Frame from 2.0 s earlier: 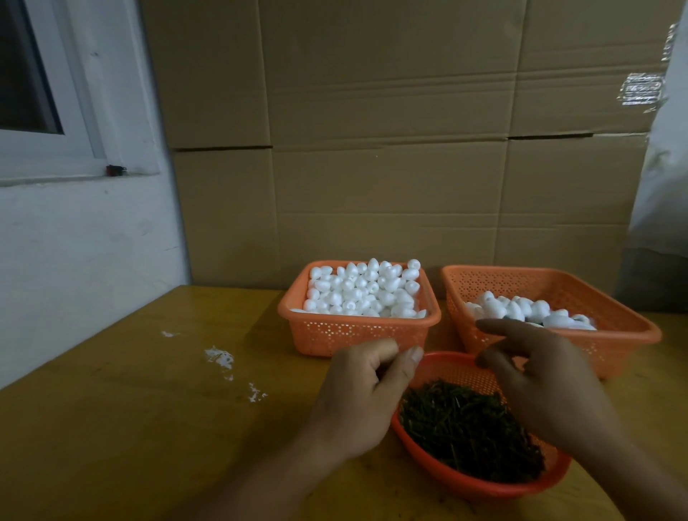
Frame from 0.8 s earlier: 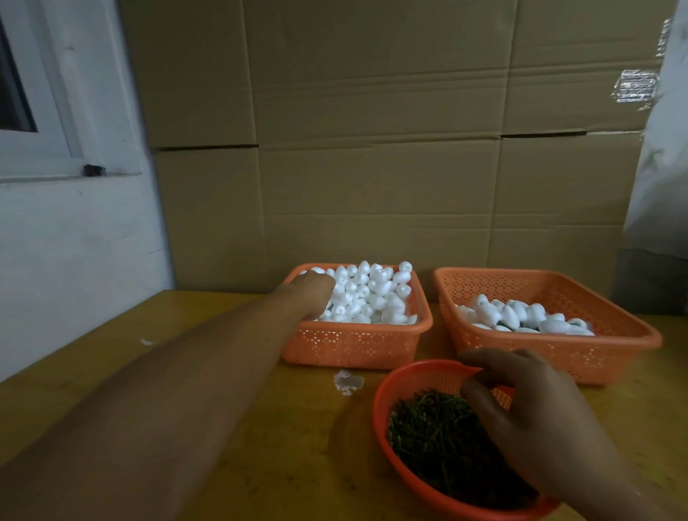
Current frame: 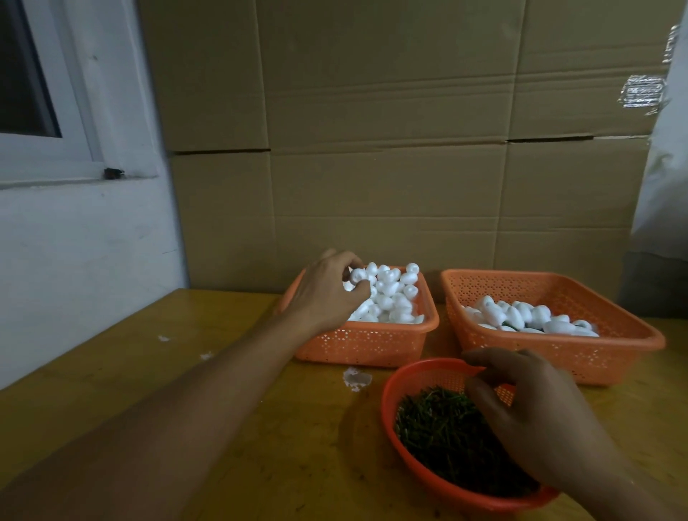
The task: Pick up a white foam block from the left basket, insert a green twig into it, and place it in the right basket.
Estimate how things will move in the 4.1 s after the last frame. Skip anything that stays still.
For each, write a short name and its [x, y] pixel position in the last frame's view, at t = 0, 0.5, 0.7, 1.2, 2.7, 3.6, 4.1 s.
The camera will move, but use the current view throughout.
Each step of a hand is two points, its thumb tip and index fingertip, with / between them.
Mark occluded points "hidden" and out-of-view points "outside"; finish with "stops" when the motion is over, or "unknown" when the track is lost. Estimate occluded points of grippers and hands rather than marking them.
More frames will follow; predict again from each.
white egg-shaped foam block: [358, 276] [387, 323] [399, 347] [419, 362] [400, 360] [403, 369] [408, 370]
green twig: hidden hidden hidden hidden [435, 389] [415, 377] [421, 379]
left hand: [367, 284]/[364, 278] [394, 336]/[400, 314] [405, 358]/[420, 323] [432, 371]/[444, 354] [393, 331]/[416, 360] [402, 328]/[417, 377] [409, 335]/[414, 374]
right hand: [463, 381]/[452, 349] [463, 387]/[449, 357] [458, 402]/[443, 392] [430, 439]/[432, 427] [449, 368]/[452, 417] [438, 393]/[415, 389] [422, 385]/[422, 376]

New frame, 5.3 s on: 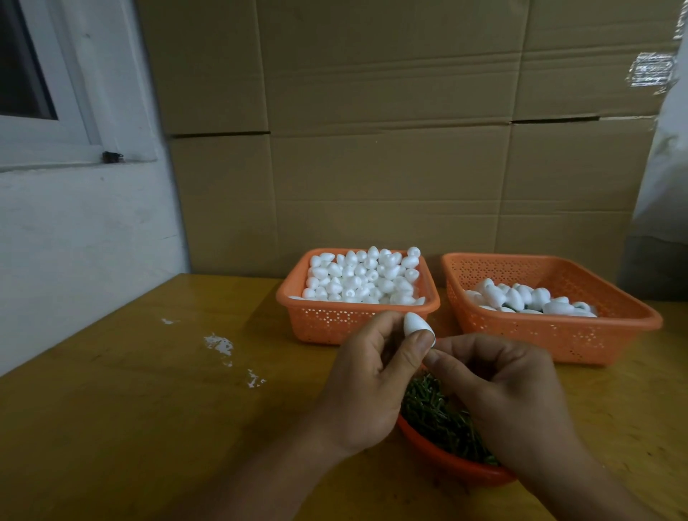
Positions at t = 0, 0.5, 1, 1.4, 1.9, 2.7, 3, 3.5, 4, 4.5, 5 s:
white egg-shaped foam block: [418, 328] [441, 310] [511, 276] hidden hidden hidden hidden hidden hidden hidden hidden
white egg-shaped foam block: hidden hidden hidden hidden hidden hidden hidden hidden [377, 271] [412, 335] [428, 357]
left hand: [430, 331]/[436, 343] [441, 344]/[443, 313] [450, 368]/[443, 373] [445, 366]/[443, 379] [418, 357]/[440, 363] [354, 285]/[350, 285] [348, 294]/[343, 268] [350, 293]/[337, 274] [375, 276]/[379, 265] [411, 345]/[413, 328] [426, 352]/[443, 337]
right hand: [434, 355]/[419, 354] [448, 335]/[443, 341] [517, 283]/[512, 295] [516, 296]/[528, 312] [518, 293]/[496, 278] [481, 337]/[466, 316] [475, 346]/[462, 325] [476, 345]/[461, 325] [463, 355]/[451, 337] [450, 378]/[436, 373] [438, 412]/[440, 406]

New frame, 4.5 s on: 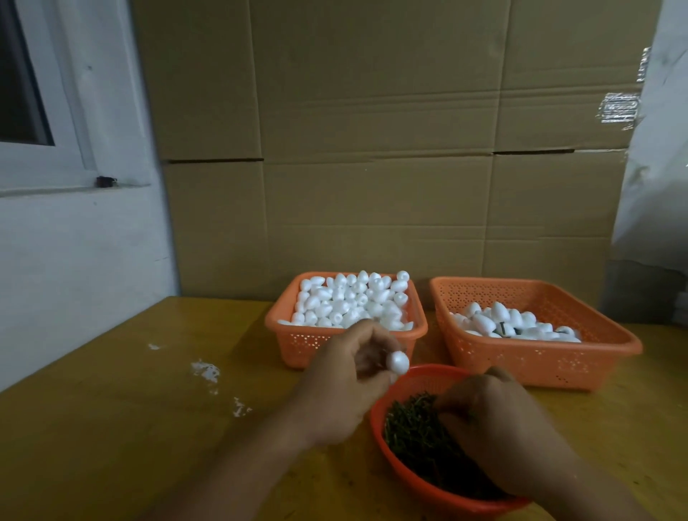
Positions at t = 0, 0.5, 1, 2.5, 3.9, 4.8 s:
white egg-shaped foam block: [398, 363] [413, 386] [406, 365] [385, 377] [397, 360] [400, 356]
left hand: [397, 373]/[399, 356] [411, 381]/[427, 365] [406, 374]/[415, 366] [377, 342]/[397, 379] [403, 363]/[414, 373] [405, 364]/[415, 368]
right hand: [437, 407]/[423, 402] [425, 442]/[428, 435] [431, 422]/[435, 428] [415, 393]/[413, 381] [402, 385]/[402, 399] [405, 381]/[404, 396]

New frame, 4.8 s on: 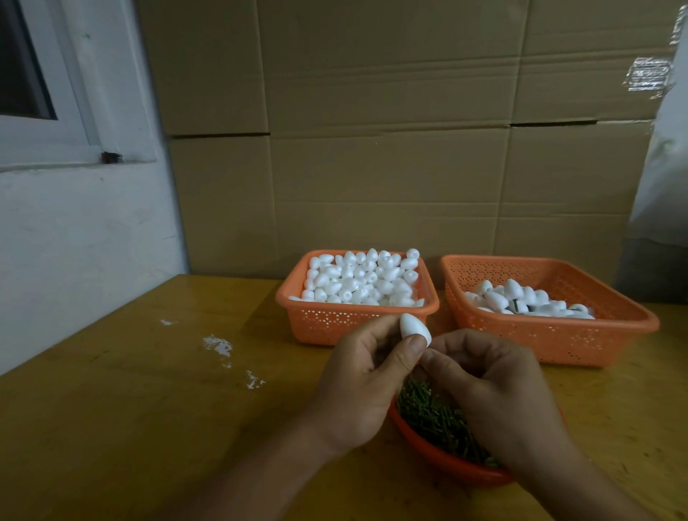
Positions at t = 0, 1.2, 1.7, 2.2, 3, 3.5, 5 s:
white egg-shaped foam block: hidden hidden hidden hidden hidden [353, 262] [410, 332]
left hand: [421, 337]/[430, 341] [436, 370]/[437, 361] [426, 360]/[429, 356] [342, 259]/[353, 262] [330, 291]/[332, 273] [349, 266]/[352, 262] [416, 327]/[416, 319]
right hand: [420, 354]/[420, 367] [527, 297]/[529, 321] [494, 328]/[474, 317] [483, 350]/[466, 342] [470, 357]/[456, 352] [469, 357]/[454, 351] [446, 414]/[434, 412]

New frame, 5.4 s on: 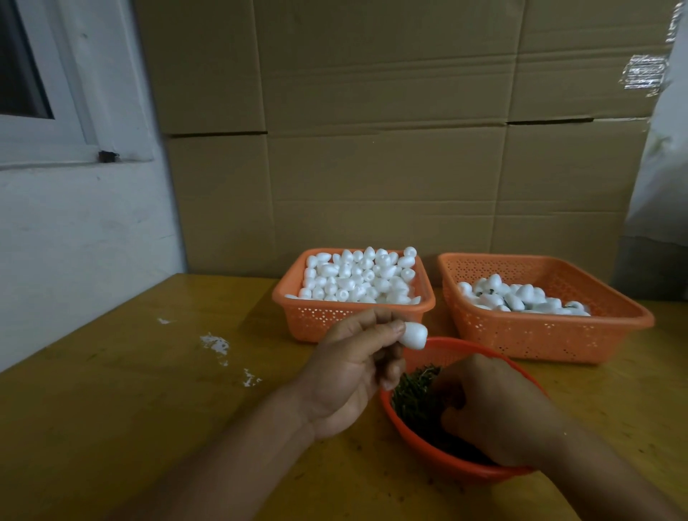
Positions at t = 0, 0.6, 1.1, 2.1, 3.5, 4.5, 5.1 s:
white egg-shaped foam block: [413, 336] [393, 328] [396, 333] [407, 339] [410, 327] [503, 273] hidden
green twig: hidden hidden [417, 341] [419, 346] hidden hidden [499, 299]
left hand: [408, 329]/[419, 329] [389, 302]/[402, 333] [394, 304]/[401, 341] [408, 316]/[414, 347] [421, 330]/[422, 352] [415, 330]/[418, 349] [418, 335]/[418, 354]
right hand: [442, 412]/[439, 408] [433, 361]/[428, 341] [434, 356]/[426, 344] [418, 356]/[424, 346] [416, 350]/[413, 359] [511, 284]/[506, 294] [496, 281]/[529, 311]

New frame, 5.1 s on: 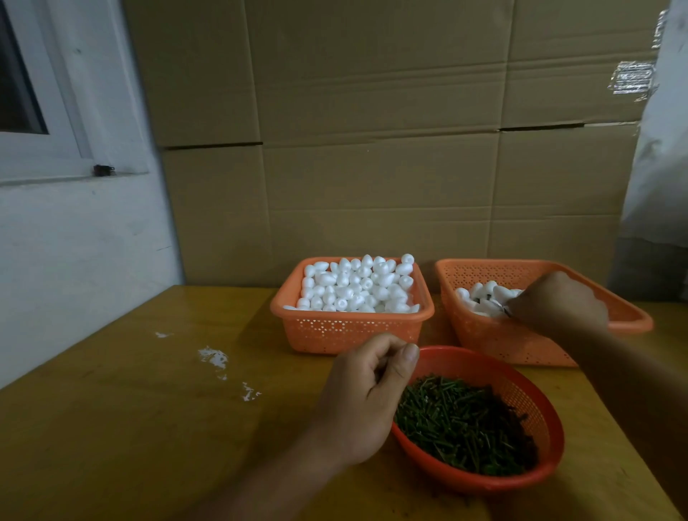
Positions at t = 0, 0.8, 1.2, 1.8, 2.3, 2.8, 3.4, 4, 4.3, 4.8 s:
white egg-shaped foam block: hidden hidden hidden hidden hidden hidden [370, 290] [420, 369] [426, 373] [420, 354]
left hand: [418, 347]/[419, 365] [401, 339]/[378, 382] [325, 279]/[340, 279] [344, 300]/[348, 292] [351, 295]/[348, 281] [357, 282]/[361, 276] [372, 294]/[375, 287] [438, 389]/[440, 345] [429, 361]/[440, 349] [438, 369]/[438, 344]
right hand: [494, 287]/[528, 316] [484, 333]/[460, 316] [486, 361]/[457, 341] [470, 369]/[446, 349] [467, 369]/[443, 349] [463, 370]/[440, 352] [462, 367]/[437, 344] [434, 408]/[428, 386] [438, 413]/[437, 393] [444, 373]/[442, 376]

